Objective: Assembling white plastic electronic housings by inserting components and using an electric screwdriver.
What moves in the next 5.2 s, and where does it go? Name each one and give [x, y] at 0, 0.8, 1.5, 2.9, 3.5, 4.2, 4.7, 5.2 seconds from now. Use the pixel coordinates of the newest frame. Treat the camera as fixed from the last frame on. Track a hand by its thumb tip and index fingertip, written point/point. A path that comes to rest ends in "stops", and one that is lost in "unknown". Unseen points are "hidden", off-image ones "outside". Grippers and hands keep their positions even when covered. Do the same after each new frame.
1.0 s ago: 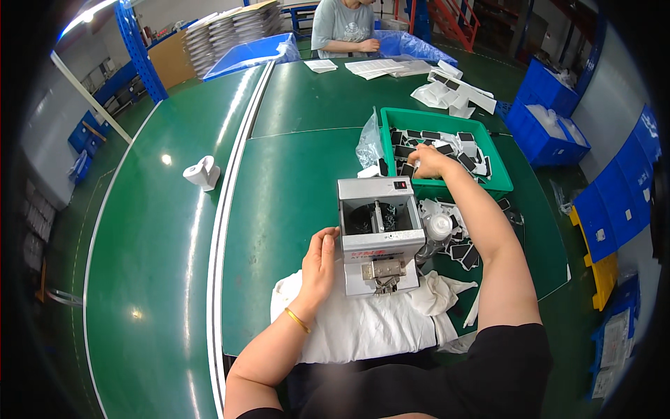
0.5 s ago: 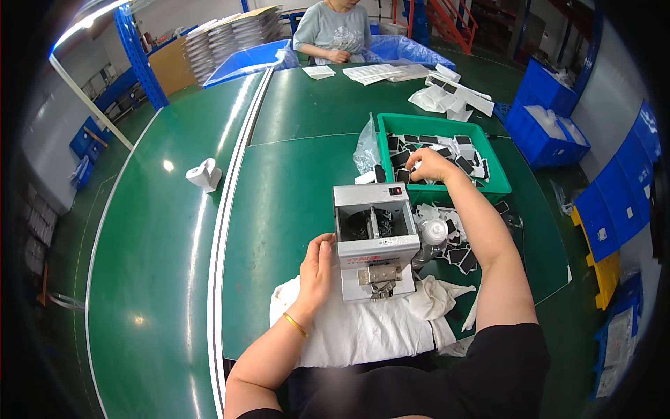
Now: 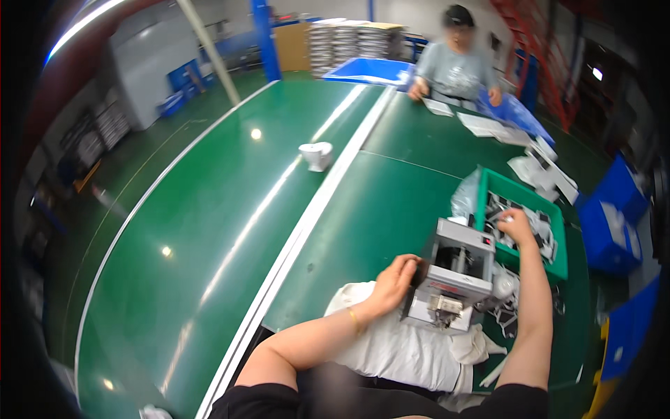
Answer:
small white plastic cover with black pad: [505, 219] [512, 216] [513, 218] hidden [515, 283] hidden hidden hidden
left hand: [411, 263]/[414, 258] [421, 258]/[422, 256] [420, 259]/[422, 257] [408, 263]/[414, 260] [400, 259]/[407, 256] [395, 271]/[402, 259] [402, 272]/[404, 261] [401, 264]/[407, 260]
right hand: [499, 226]/[501, 220] [509, 221]/[509, 216] [509, 223]/[509, 218] [510, 203]/[513, 197] [502, 291]/[503, 277] [525, 220]/[541, 212] [514, 221]/[528, 211] [517, 243]/[524, 228]

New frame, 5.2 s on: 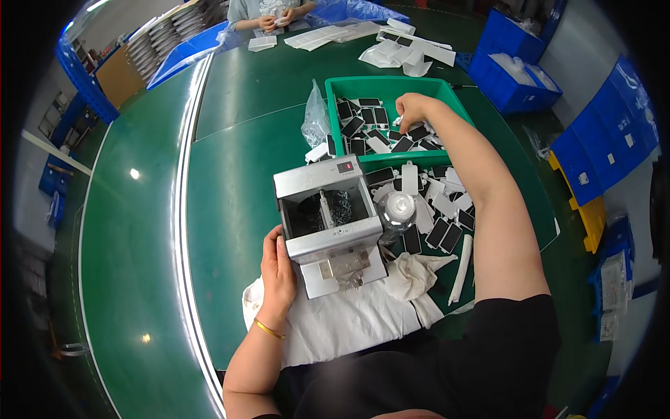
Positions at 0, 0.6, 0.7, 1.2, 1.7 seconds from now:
small white plastic cover piece: [399, 122] [416, 121] [413, 125] [419, 117] [445, 87]
right hand: [404, 133]/[404, 115] [411, 146]/[408, 115] [413, 148]/[409, 117] [420, 132]/[413, 114] [439, 100]/[436, 82]

